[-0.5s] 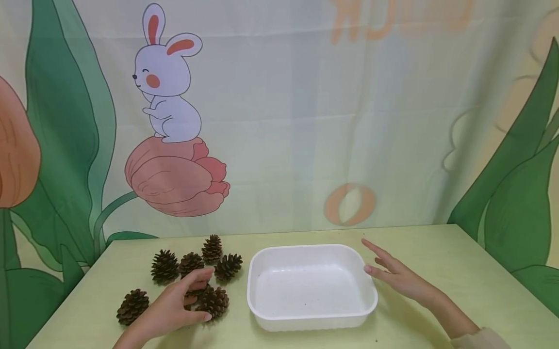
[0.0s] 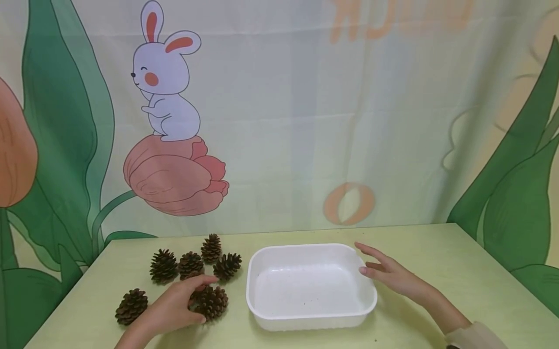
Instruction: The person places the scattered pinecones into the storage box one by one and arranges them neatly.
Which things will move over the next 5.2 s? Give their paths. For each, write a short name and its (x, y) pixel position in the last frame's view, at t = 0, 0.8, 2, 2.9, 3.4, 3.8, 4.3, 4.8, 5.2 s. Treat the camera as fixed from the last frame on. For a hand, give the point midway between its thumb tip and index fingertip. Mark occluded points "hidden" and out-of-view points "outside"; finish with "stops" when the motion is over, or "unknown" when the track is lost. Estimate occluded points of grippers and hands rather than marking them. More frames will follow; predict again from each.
brown pinecone: (212, 302) (213, 305) (221, 296) (251, 285) (282, 281) (304, 287) (324, 292) (340, 298) (346, 300)
left hand: (219, 289) (219, 296) (228, 286) (255, 274) (283, 271) (304, 276) (323, 281) (338, 286) (344, 288)

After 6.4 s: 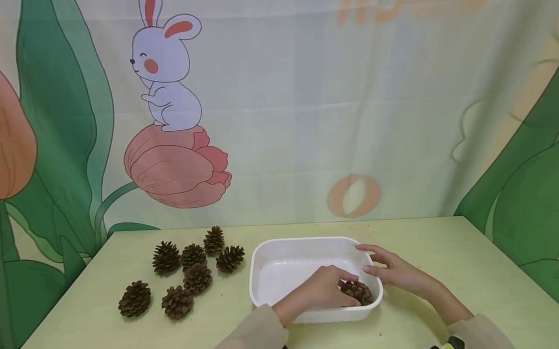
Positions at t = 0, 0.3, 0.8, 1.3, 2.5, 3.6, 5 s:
left hand: (353, 283) (347, 278) (330, 270) (298, 263) (222, 266) (190, 280) (191, 286)

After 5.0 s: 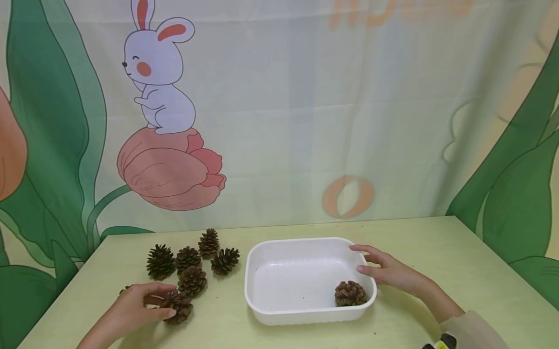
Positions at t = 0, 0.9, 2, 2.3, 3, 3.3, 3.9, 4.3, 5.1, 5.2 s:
brown pinecone: (176, 306) (199, 297) (248, 281) (264, 281) (299, 286) (310, 288) (319, 293) (320, 295) stops
left hand: (186, 289) (206, 281) (250, 267) (264, 268) (298, 271) (309, 274) (320, 281) (321, 284) stops

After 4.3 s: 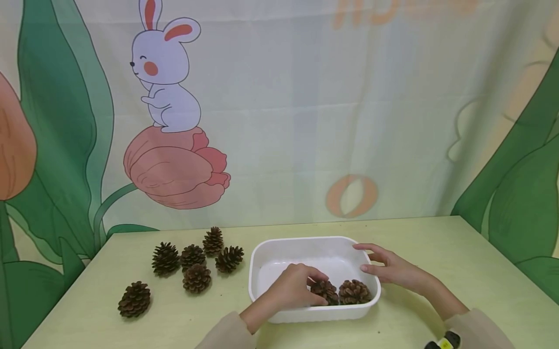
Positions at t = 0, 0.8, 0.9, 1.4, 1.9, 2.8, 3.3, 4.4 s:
left hand: (325, 282) (327, 285) (327, 285) (324, 282) (308, 272) (253, 260) (224, 257) (210, 263)

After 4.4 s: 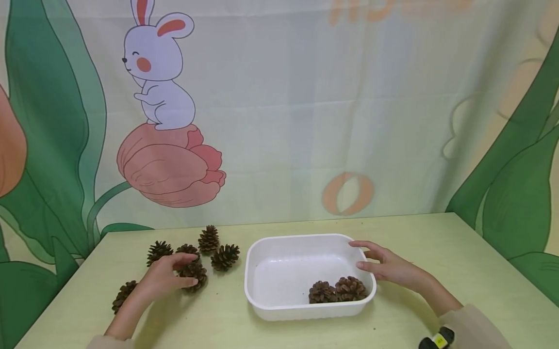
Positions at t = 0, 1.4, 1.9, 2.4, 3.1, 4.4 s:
brown pinecone: (193, 277) (202, 278) (220, 274) (245, 273) (273, 279) (294, 292)
left hand: (205, 261) (213, 265) (227, 260) (250, 260) (277, 267) (299, 283)

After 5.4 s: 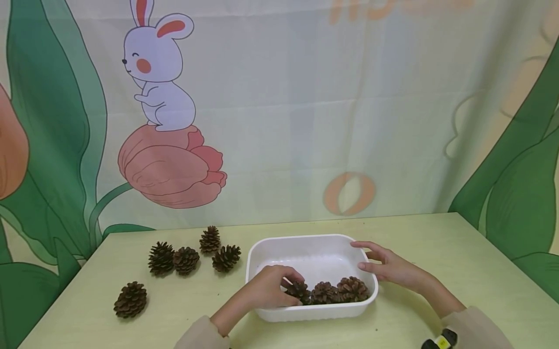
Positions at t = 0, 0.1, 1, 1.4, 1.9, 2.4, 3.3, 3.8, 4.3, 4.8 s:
brown pinecone: (130, 300) (130, 300) (130, 300) (130, 300) (130, 300) (130, 300) (130, 300) (128, 298) (133, 294) (152, 289)
left hand: (301, 284) (301, 284) (282, 272) (252, 268) (213, 265) (183, 265) (149, 266) (147, 278) (151, 275) (166, 269)

